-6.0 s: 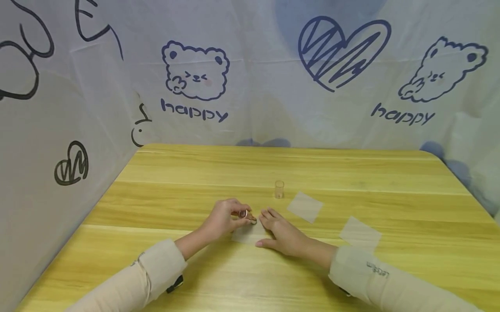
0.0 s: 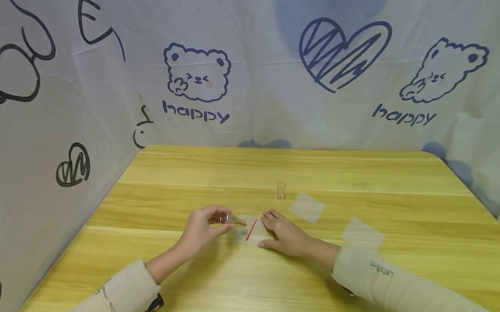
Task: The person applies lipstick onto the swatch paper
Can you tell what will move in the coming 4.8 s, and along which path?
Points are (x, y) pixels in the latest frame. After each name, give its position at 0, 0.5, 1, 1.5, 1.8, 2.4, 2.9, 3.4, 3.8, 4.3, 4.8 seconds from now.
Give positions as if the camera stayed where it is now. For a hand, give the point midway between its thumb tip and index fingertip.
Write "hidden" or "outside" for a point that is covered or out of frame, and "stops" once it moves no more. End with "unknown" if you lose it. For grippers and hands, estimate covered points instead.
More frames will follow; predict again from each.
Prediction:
lipstick with shiny metallic handle: (228, 219) (231, 212) (243, 204) (257, 200) (265, 199) (282, 197) (292, 198) (296, 195) (298, 194) (302, 193) (304, 193)
left hand: (232, 218) (235, 211) (246, 202) (260, 198) (268, 198) (283, 195) (294, 198) (298, 194) (300, 193) (303, 192) (305, 192)
right hand: (258, 226) (260, 219) (278, 207) (298, 202) (302, 206) (307, 206) (311, 207) stops

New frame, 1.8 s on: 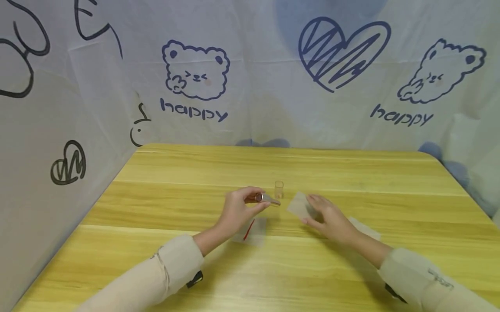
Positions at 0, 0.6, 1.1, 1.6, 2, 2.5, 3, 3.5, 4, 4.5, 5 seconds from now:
lipstick with shiny metallic handle: (263, 198) (280, 196) (289, 198) (293, 194) (296, 193) (299, 192) (302, 192) stops
left hand: (266, 197) (281, 194) (291, 197) (295, 193) (297, 192) (301, 192) (302, 191) (304, 193) (305, 196) stops
right hand: (300, 205) (305, 205) (309, 206) stops

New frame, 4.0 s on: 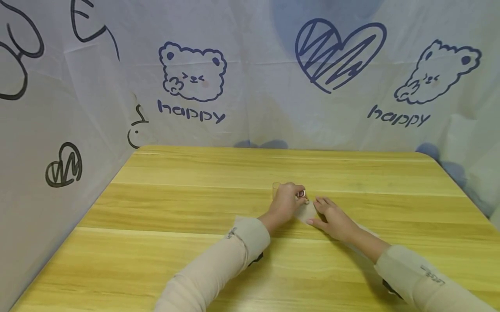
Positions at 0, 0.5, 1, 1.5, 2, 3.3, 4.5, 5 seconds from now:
lipstick with shiny metallic handle: (302, 195) (301, 195) (301, 196) (299, 196) (298, 196) (293, 198) (289, 199) (286, 201)
left hand: (303, 197) (302, 198) (301, 199) (299, 199) (298, 200) (294, 202) (289, 204) (286, 205)

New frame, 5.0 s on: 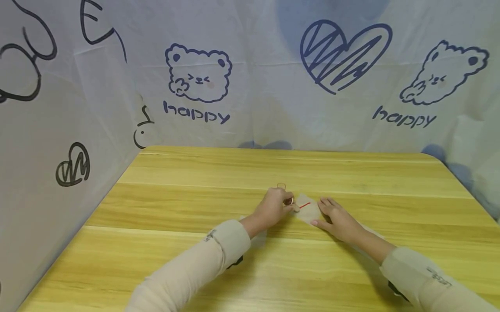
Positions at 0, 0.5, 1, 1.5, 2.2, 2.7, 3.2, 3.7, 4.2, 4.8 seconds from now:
lipstick with shiny metallic handle: (291, 202) (289, 202) (287, 203) (285, 201) (286, 194) (281, 199) (288, 205) (296, 210) (312, 217) (326, 224)
left hand: (290, 206) (287, 206) (285, 207) (284, 205) (287, 196) (284, 200) (289, 204) (297, 209) (313, 216) (327, 224)

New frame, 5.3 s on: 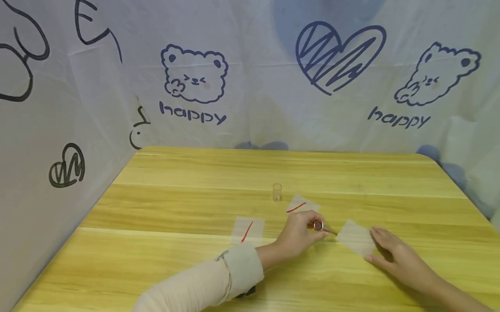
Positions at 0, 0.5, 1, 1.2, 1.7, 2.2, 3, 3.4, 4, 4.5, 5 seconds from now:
lipstick with shiny metallic handle: (320, 226) (331, 225) (337, 217) (339, 217) (341, 214) (345, 215) (346, 217) (346, 218) (348, 220) stops
left hand: (322, 226) (331, 225) (337, 217) (338, 216) (341, 214) (344, 214) (345, 219) (344, 222) stops

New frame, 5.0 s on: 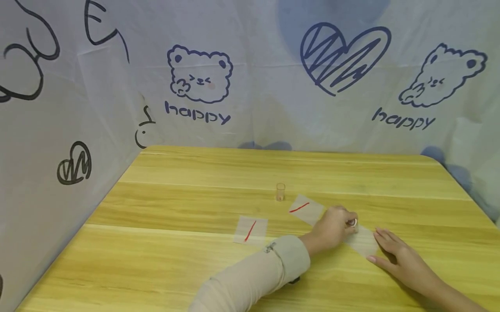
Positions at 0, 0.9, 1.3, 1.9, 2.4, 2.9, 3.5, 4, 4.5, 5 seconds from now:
lipstick with shiny metallic handle: (353, 224) (355, 227) (355, 228) (358, 231) (359, 233) (361, 236) (364, 239) (368, 241) (366, 234) (361, 216)
left hand: (349, 225) (352, 229) (351, 230) (354, 234) (356, 235) (359, 237) (362, 238) (364, 244) (366, 237) (362, 219)

